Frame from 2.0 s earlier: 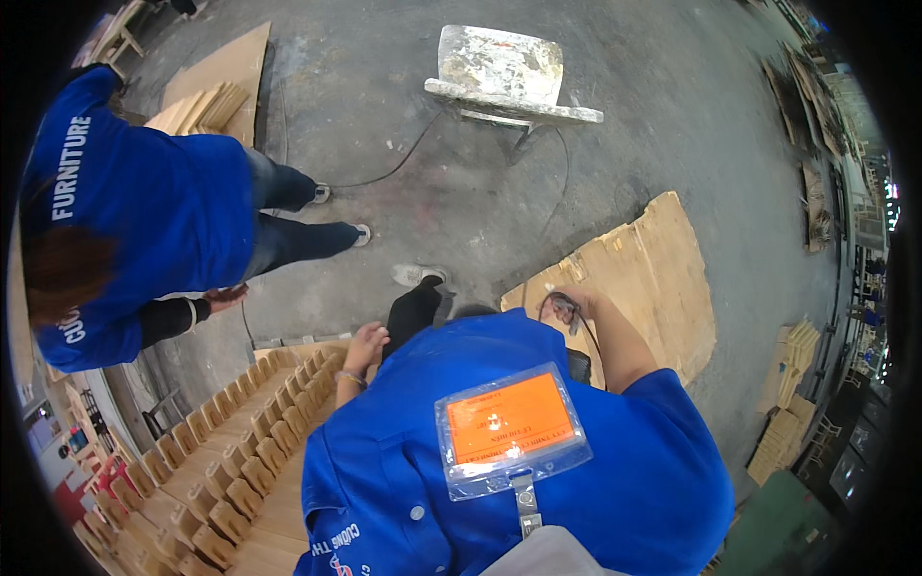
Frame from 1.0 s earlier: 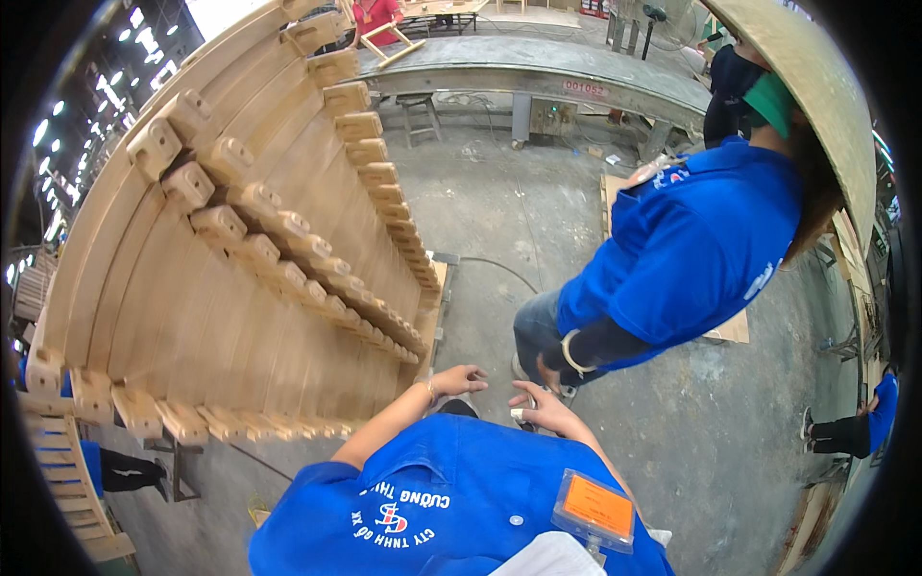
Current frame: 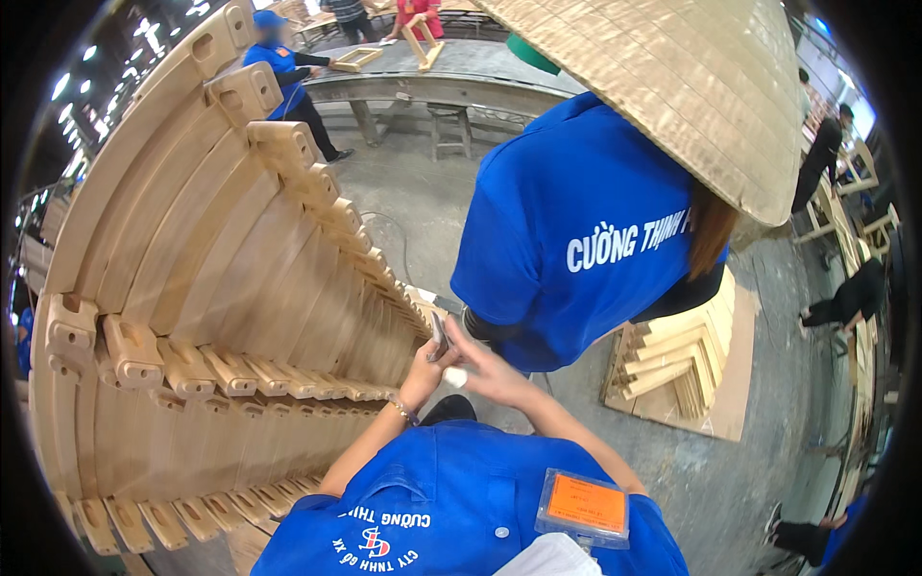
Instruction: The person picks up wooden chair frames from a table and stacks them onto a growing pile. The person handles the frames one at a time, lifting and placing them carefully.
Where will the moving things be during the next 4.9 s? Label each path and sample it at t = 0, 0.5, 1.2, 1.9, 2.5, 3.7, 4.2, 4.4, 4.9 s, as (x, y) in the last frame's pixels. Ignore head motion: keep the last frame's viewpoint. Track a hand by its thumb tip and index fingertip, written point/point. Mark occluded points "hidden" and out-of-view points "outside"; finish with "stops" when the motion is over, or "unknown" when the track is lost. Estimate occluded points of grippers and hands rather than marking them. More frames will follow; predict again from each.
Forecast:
folded gray sandpaper: (439, 337) (472, 286) (492, 185) (506, 198) (453, 157) hidden hidden hidden hidden
left hand: (458, 348)/(462, 342) (475, 293)/(475, 286) (494, 187)/(496, 191) (504, 195)/(507, 196) (448, 158)/(450, 155) (368, 184)/(368, 186) (400, 150)/(399, 154) (398, 138)/(397, 146) (396, 129)/(396, 131)
right hand: (454, 363)/(459, 315) (492, 252)/(491, 233) (538, 213)/(529, 206) (537, 189)/(536, 190) (501, 146)/(501, 148) (427, 67)/(426, 68) (428, 60)/(425, 60) (413, 75)/(412, 73) (413, 78)/(413, 76)

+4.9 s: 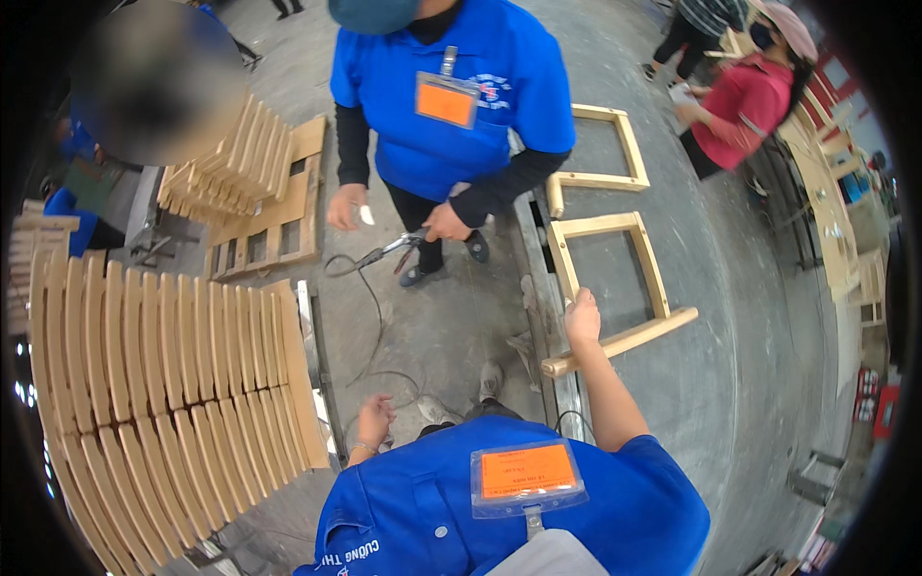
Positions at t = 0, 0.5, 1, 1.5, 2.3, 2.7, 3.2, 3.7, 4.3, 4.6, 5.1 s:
wooden chair side frame: (612, 285) (678, 329) (704, 412) (614, 494) (356, 565) (291, 543) (295, 566) outside outside outside (130, 574)
wooden chair side frame: (598, 151) (598, 151) (591, 147) (591, 151) (699, 477) outside outside outside outside outside outside
left hand: (386, 403)/(392, 396) (499, 293)/(498, 296) (530, 183)/(550, 179) (540, 166)/(548, 164) (669, 495)/(687, 489) outside outside outside outside outside outside
right hand: (570, 303)/(579, 294) (647, 354)/(666, 337) (655, 441)/(664, 443) (567, 472)/(573, 484) (368, 538)/(371, 543) (315, 537)/(309, 532) (310, 553)/(299, 541) (293, 574)/(284, 561) outside outside outside/(145, 573)

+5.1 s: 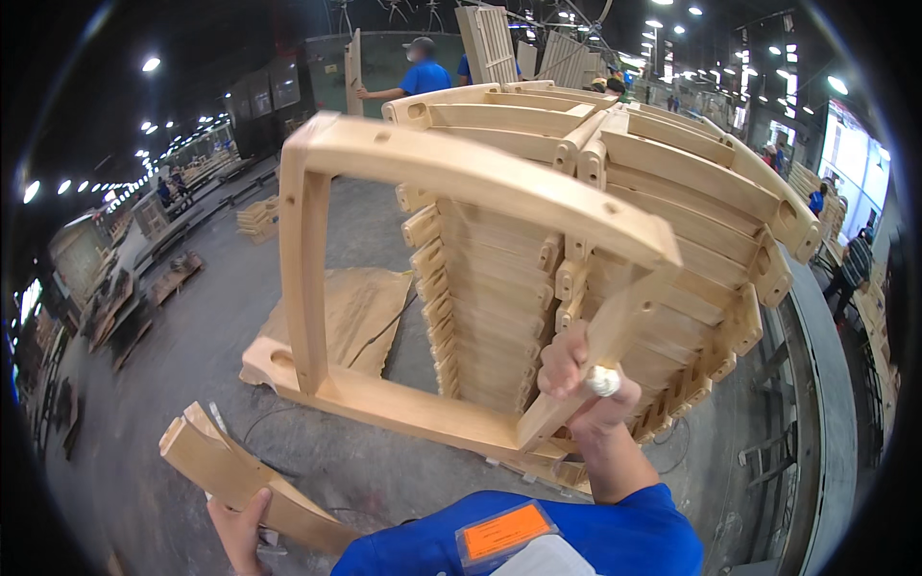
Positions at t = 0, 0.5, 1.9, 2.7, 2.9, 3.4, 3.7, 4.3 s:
wooden chair side frame: (454, 288) (447, 134) (481, 21) (510, 70) (510, 71) (505, 18) outside outside
wooden chair side frame: (248, 482) (257, 364) (272, 265) (280, 249) (285, 248) (302, 234) (310, 228) (331, 220)
folded gray sandpaper: (268, 536) (252, 408) hidden hidden hidden hidden hidden hidden
left hand: (263, 493)/(252, 485) (267, 375)/(264, 372) (285, 286)/(283, 284) (287, 262)/(286, 257) (290, 261)/(289, 253) (308, 253)/(306, 246) (317, 251)/(317, 244) (333, 246)/(333, 237)
right hand: (608, 380)/(584, 355) (613, 243)/(620, 222) (479, 29)/(484, 9) (526, 88)/(517, 64) (525, 91)/(518, 68) (511, 24)/(505, 10) outside unknown

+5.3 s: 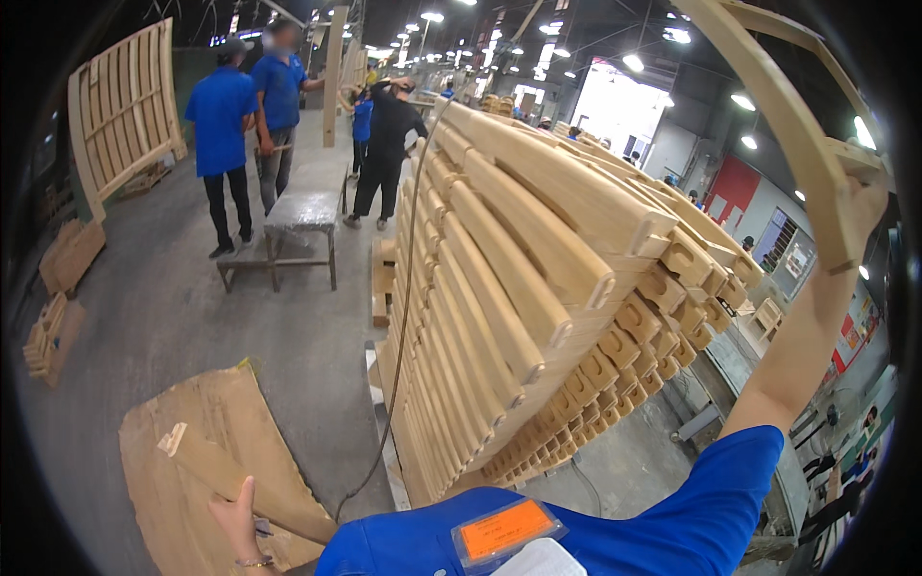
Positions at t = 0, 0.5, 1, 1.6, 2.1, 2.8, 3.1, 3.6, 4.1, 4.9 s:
wooden chair side frame: (800, 108) hidden hidden (770, 123) (676, 102) (610, 149) (602, 160) (587, 157) (570, 160) (572, 161)
wooden chair side frame: (242, 482) (231, 484) (241, 456) (276, 445) (270, 451) (278, 471) (272, 467) (250, 449) (233, 440) (259, 440)
folded gray sandpaper: (262, 527) (247, 525) (253, 497) hidden hidden hidden hidden hidden hidden hidden
left hand: (247, 480)/(237, 478) (232, 481)/(224, 481) (251, 455)/(241, 451) (290, 448)/(269, 433) (299, 456)/(282, 451) (303, 472)/(279, 467) (300, 472)/(273, 461) (307, 464)/(279, 461) (305, 457)/(276, 455) (302, 454)/(272, 453)

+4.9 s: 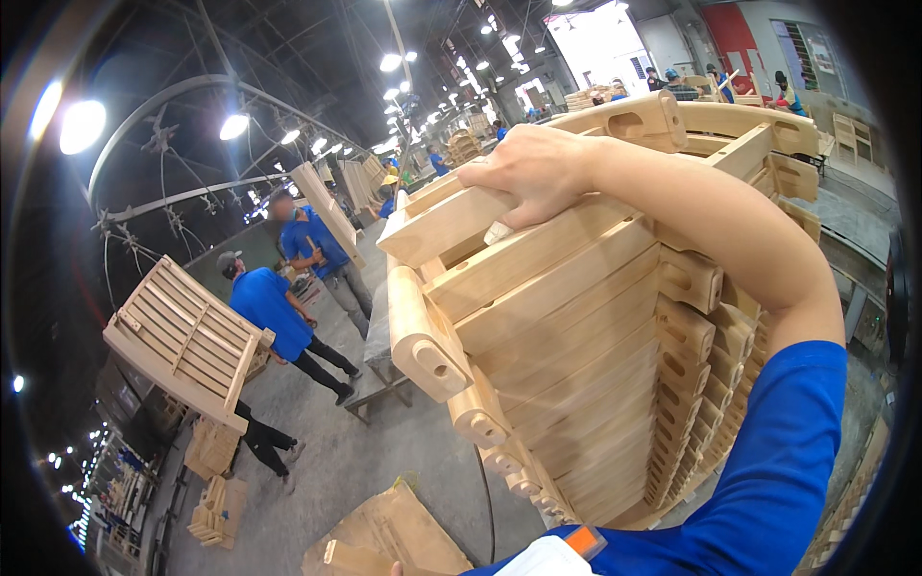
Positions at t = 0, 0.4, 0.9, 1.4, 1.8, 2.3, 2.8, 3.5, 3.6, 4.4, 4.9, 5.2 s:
wooden chair side frame: (504, 187) (506, 195) (509, 192) (510, 164) stops
wooden chair side frame: (367, 559) (365, 562) (373, 559) (388, 565) (372, 570) (347, 543) (357, 450) (331, 342) (315, 331) (289, 239) (306, 227) (288, 248)
folded gray sandpaper: hidden hidden hidden hidden hidden outside (341, 493) (324, 388) (312, 371) (298, 323) (318, 283) (306, 283)
left hand: (403, 564)/(384, 565) (403, 564)/(385, 565) (403, 563)/(384, 564) (394, 563)/(372, 553) (366, 565)/(360, 560) (365, 550)/(363, 544) (402, 502)/(393, 493) (354, 394)/(351, 391) (340, 374)/(338, 372) (289, 282)/(306, 283) (297, 248)/(309, 244) (288, 246)/(305, 239)
right hand: (510, 217)/(487, 181) (498, 207)/(498, 182) (507, 211)/(499, 189) (554, 79)/(533, 54) (449, 557)/(413, 551) (417, 553)/(407, 532) (393, 488)/(370, 476) (361, 385)/(357, 377) (349, 367)/(345, 361) (318, 271)/(300, 265) (284, 259)/(274, 256) (273, 242)/(263, 237)

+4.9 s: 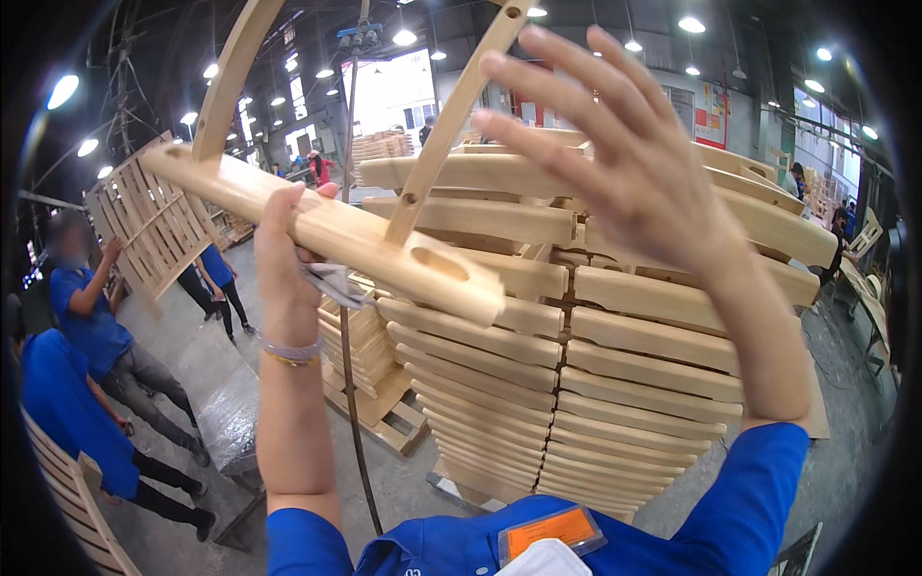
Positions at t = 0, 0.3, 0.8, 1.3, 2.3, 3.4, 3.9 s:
wooden chair side frame: (353, 137) (377, 148) (461, 149) (492, 135) (460, 104) (444, 127) (423, 131)
folded gray sandpaper: (337, 284) (287, 290) (284, 226) (352, 130) (316, 173) (372, 162) (361, 164)
left hand: (294, 185)/(314, 188) (277, 172)/(295, 178) (328, 135)/(340, 143) (420, 72)/(420, 82) (331, 124)/(330, 115) (404, 130)/(417, 118) (391, 130)/(405, 123)
right hand: (559, 145)/(515, 122) (565, 92)/(527, 56) (605, 128)/(600, 120) (627, 143)/(622, 127) (492, 119)/(499, 113) (453, 136)/(462, 131) (433, 141)/(444, 135)

